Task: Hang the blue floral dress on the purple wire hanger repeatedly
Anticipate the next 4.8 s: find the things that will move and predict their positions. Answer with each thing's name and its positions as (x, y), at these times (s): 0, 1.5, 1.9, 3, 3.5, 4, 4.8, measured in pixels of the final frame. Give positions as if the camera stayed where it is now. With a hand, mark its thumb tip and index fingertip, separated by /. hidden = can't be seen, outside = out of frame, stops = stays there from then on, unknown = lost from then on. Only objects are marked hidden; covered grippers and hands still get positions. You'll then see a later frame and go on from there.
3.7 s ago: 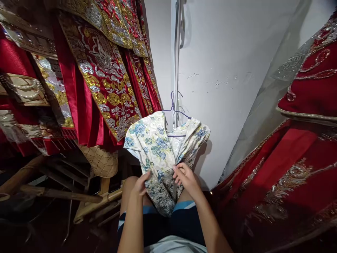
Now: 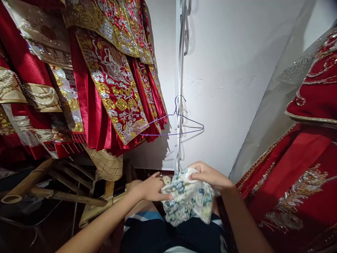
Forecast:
blue floral dress: (189, 199) (180, 162) (184, 160) (160, 189) (146, 200) (182, 160) (179, 166)
purple wire hanger: (175, 123) (175, 123) (175, 123) (142, 139) (145, 161) (164, 142) (181, 125)
left hand: (169, 195)/(162, 189) (155, 125)/(154, 130) (150, 120)/(148, 126) (151, 115)/(150, 128) (164, 130)/(159, 138) unknown
right hand: (190, 178)/(190, 179) (211, 136)/(211, 125) (215, 127)/(213, 133) (187, 161)/(175, 154) (200, 149)/(198, 156) (239, 132)/(238, 133) (224, 158)/(217, 156)

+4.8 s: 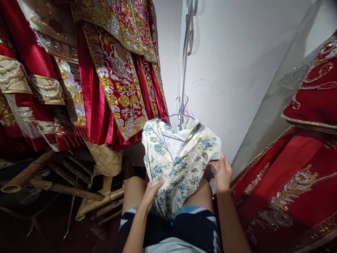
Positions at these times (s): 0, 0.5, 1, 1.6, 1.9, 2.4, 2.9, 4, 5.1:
blue floral dress: (177, 163) (178, 164) (174, 162) (181, 158) (181, 160) (175, 151) (180, 159) (181, 183) (165, 163)
left hand: (166, 179)/(164, 173) (179, 190)/(177, 178) (175, 189)/(174, 180) (175, 178)/(177, 177) (180, 178)/(182, 179) (180, 159)/(183, 157) (181, 116)/(181, 120) (211, 186)/(215, 186) (151, 140)/(149, 142)
right hand: (222, 156)/(216, 155) (180, 165)/(182, 171) unknown

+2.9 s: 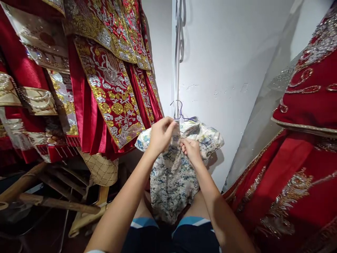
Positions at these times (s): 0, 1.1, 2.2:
blue floral dress: (175, 167) (176, 194) (162, 171)
left hand: (174, 123)/(174, 127) (206, 196)/(211, 195) (147, 148)/(145, 150)

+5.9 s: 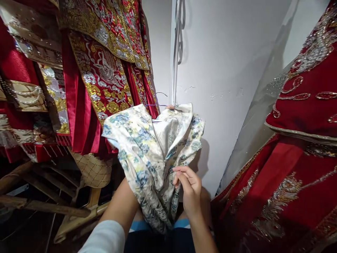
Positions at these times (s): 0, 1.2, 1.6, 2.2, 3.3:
blue floral dress: (155, 162) (159, 170) (161, 171) (165, 166) (168, 159)
right hand: (179, 172)/(174, 172) (172, 175)/(178, 180) (170, 181)/(172, 189) (168, 185)/(168, 191) (178, 134)/(177, 138)

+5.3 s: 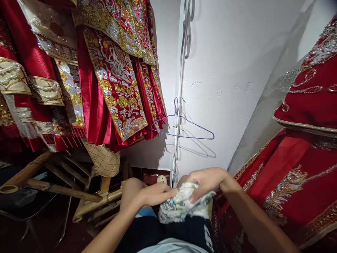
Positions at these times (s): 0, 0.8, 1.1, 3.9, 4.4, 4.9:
blue floral dress: (184, 204) (169, 165) (169, 161) (176, 157) (177, 162) (167, 160)
purple wire hanger: (181, 126) (181, 126) (181, 126) (190, 108) (182, 117) (182, 117)
left hand: (177, 194)/(166, 204) (142, 145)/(146, 147) (151, 124)/(152, 127) (147, 138)/(156, 140) (167, 173)/(162, 163) (169, 176)/(164, 166)
right hand: (193, 203)/(189, 199) (196, 139)/(199, 143) (194, 139)/(196, 144) (216, 122)/(216, 129) (222, 150)/(219, 150) (175, 170)/(178, 180)

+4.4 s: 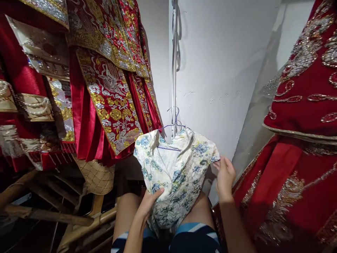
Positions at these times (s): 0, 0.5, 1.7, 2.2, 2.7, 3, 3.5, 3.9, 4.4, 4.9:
blue floral dress: (175, 174) (164, 173) (173, 165) (173, 171) (180, 162) (177, 181) (178, 198) (174, 186) (167, 180) (172, 171)
left hand: (164, 188)/(159, 176) (167, 191)/(162, 179) (172, 180)/(173, 179) (164, 128)/(165, 130) unknown
right hand: (220, 160)/(217, 159) (173, 184)/(177, 195) (177, 136)/(174, 141) (176, 147)/(176, 155) (180, 172)/(180, 182) (183, 179)/(187, 191) (184, 162)/(175, 172) (186, 150)/(182, 144) (194, 148)/(196, 152) (192, 151)/(193, 156)

